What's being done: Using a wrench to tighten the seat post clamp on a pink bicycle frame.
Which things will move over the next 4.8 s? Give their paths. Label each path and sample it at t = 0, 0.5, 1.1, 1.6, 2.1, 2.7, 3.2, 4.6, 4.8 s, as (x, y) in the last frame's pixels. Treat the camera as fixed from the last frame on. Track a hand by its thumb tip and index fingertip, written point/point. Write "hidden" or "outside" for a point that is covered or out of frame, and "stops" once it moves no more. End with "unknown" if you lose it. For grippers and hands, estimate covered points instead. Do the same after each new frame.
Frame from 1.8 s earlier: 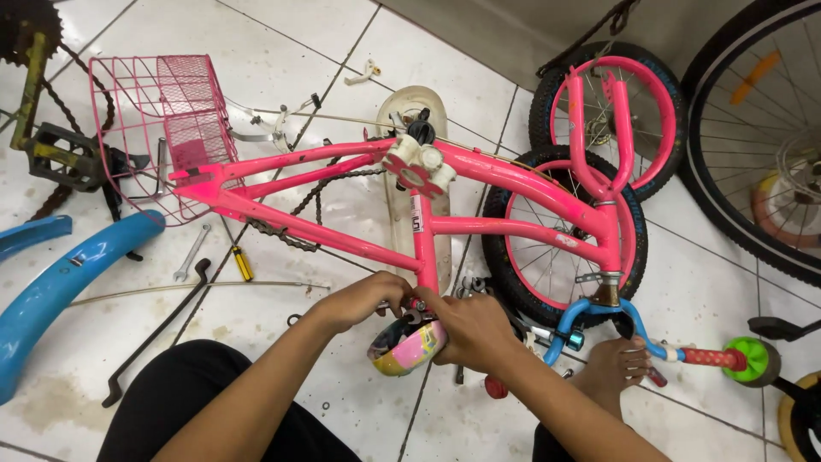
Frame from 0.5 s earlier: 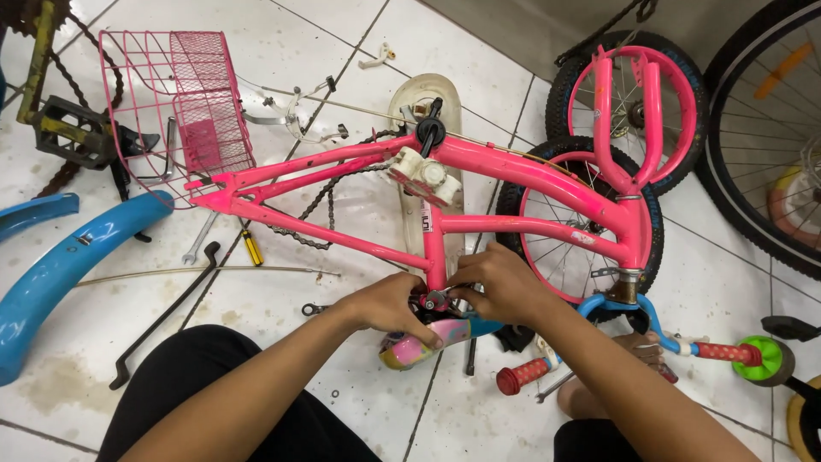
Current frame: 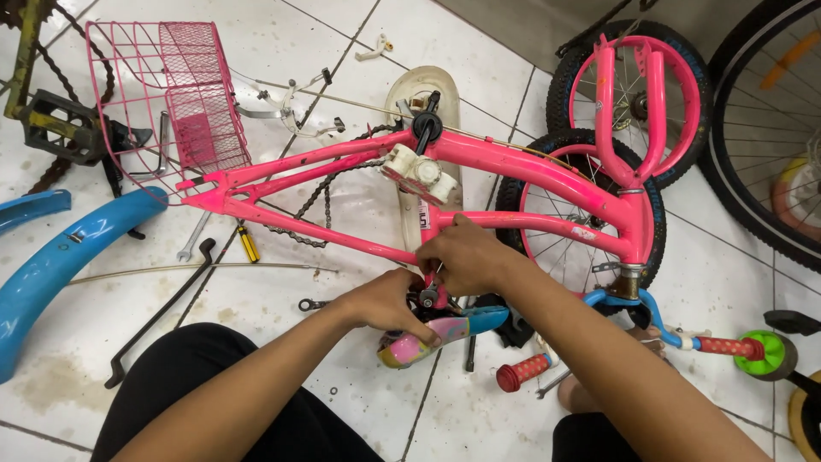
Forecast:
small silver wrench: (434, 284) (435, 285) (438, 291) (443, 294) (446, 294) (447, 295) (447, 295) (481, 292) (481, 295)
dark offset ring wrench: (317, 304) (317, 304) (338, 294) (350, 279) (354, 273) (354, 266) (350, 273) (348, 298) (348, 298)
left hand: (435, 344)/(422, 313) (434, 349)/(421, 313) (409, 315)/(415, 306) (410, 306)/(411, 301) (411, 304)/(412, 300) (413, 305)/(412, 300) (414, 307)/(412, 301) (443, 316)/(436, 306) (444, 315)/(438, 308)
right hand: (435, 284)/(430, 281) (440, 289)/(444, 264) (437, 295)/(449, 270) (444, 294)/(464, 284) (451, 297)/(477, 288) (450, 295)/(479, 289) (446, 295)/(474, 281) (480, 309)/(476, 327) (480, 318)/(475, 327)

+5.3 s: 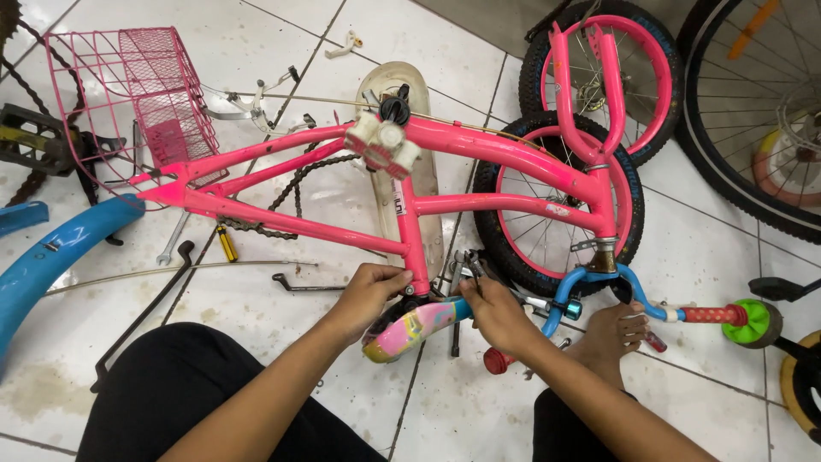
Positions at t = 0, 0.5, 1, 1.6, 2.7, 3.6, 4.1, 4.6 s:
small silver wrench: (472, 273) (478, 275) (467, 275) (453, 271) (423, 284) (424, 276) (433, 281) (418, 274)
left hand: (419, 275)/(423, 276) (428, 342)/(411, 270) (414, 337)/(410, 291) (411, 352)/(411, 293) (410, 351)/(406, 291) (409, 349)/(405, 288) (408, 351)/(405, 289) (409, 351)/(408, 295)
right hand: (469, 279)/(462, 303) (469, 280)/(460, 304) (460, 285)/(451, 303) (438, 286)/(472, 295) (427, 284)/(446, 285) (417, 268)/(442, 272) (446, 275)/(460, 282) (422, 267)/(423, 268)

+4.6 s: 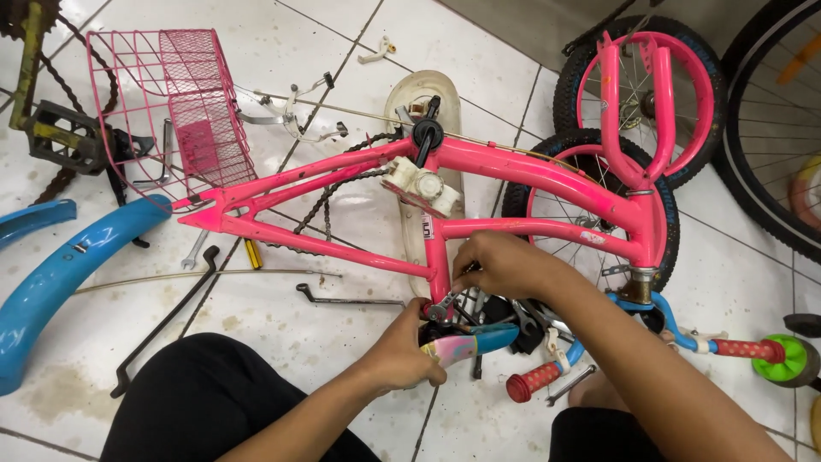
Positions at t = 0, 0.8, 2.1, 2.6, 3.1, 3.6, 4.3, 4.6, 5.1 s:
small silver wrench: (450, 296) (433, 296) (521, 309) (526, 315) (501, 323) (510, 298) (466, 320) (458, 305) (452, 292)
left hand: (441, 380)/(439, 317) (439, 378)/(437, 312) (453, 378)/(448, 319) (464, 379)/(448, 317) (468, 372)/(450, 311) (443, 304)/(434, 302) (428, 291)/(431, 308) (425, 286)/(428, 307) (442, 300)/(432, 312)
right hand: (456, 290)/(456, 290) (437, 281)/(440, 278) (514, 319)/(517, 324) (511, 335)/(522, 346) (478, 353)/(492, 343) (516, 315)/(511, 342) (471, 314)/(473, 325) (462, 304)/(466, 303) (454, 295)/(464, 284)

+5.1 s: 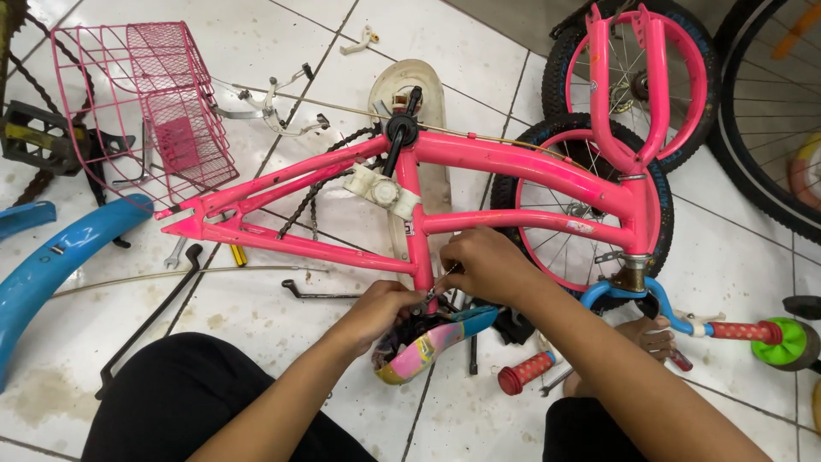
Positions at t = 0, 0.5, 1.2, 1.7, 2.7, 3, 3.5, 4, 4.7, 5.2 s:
small silver wrench: (439, 284) (433, 286) (433, 295) (436, 315) (437, 295) (428, 294) (425, 291) (423, 291) (438, 318) (469, 316)
left hand: (429, 293)/(420, 306) (421, 289)/(417, 305) (413, 285)/(417, 301) (411, 296)/(417, 311) stops
right hand: (440, 287)/(451, 276) (432, 288)/(440, 273) (433, 309)/(450, 290) (454, 345)/(450, 305) (441, 289)/(447, 293) (434, 285)/(434, 287) (431, 279)/(430, 273) (429, 281)/(432, 273) (456, 348)/(445, 301) (479, 325)/(475, 326)

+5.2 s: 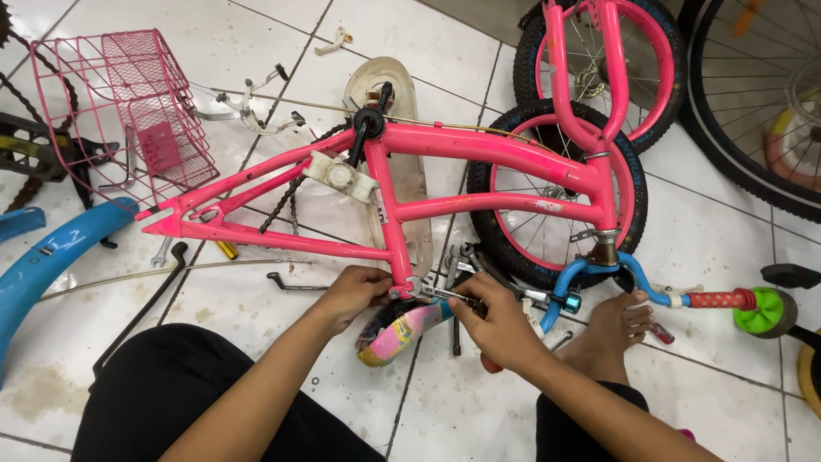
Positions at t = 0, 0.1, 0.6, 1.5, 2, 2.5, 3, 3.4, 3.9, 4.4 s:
small silver wrench: (443, 293) (445, 293) (420, 289) (414, 284) (419, 300) (445, 287) (451, 295) (427, 295) (419, 278) (420, 292)
left hand: (393, 280)/(397, 280) (393, 280)/(394, 281) (393, 280)/(394, 279) (393, 282)/(398, 285) (392, 280)/(397, 283) (382, 305)/(395, 283) (388, 303)/(397, 289) (392, 283)/(401, 282) (398, 298)/(397, 282) (401, 298)/(400, 284)
right hand: (452, 300)/(449, 302) (450, 293)/(452, 301) (433, 287)/(438, 290) (425, 278)/(428, 281) (427, 305)/(436, 305) (456, 294)/(464, 300) (454, 301)/(459, 302) (438, 300)/(437, 293) (426, 274)/(420, 274) (433, 296)/(430, 296)

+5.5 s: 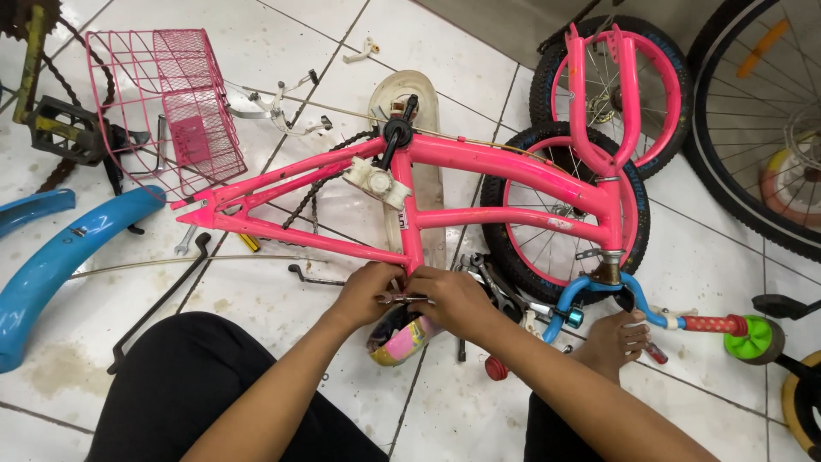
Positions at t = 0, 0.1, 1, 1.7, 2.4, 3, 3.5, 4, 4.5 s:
small silver wrench: (405, 299) (401, 297) (396, 282) (433, 290) (427, 282) (422, 281) (419, 284) (429, 296) (434, 300)
left hand: (401, 297)/(405, 294) (398, 296)/(404, 295) (396, 295)/(406, 287) (401, 298)/(414, 287) (418, 306)/(419, 285) (418, 303)/(414, 285) (416, 303)/(414, 288) (415, 301)/(415, 285) (408, 300)/(415, 292)
right hand: (412, 307)/(411, 297) (408, 306)/(405, 297) (402, 304)/(408, 295) (432, 291)/(436, 289) (426, 284)/(430, 279) (419, 288)/(420, 279) (419, 289)/(419, 277) (430, 302)/(442, 298) (441, 304)/(443, 305)

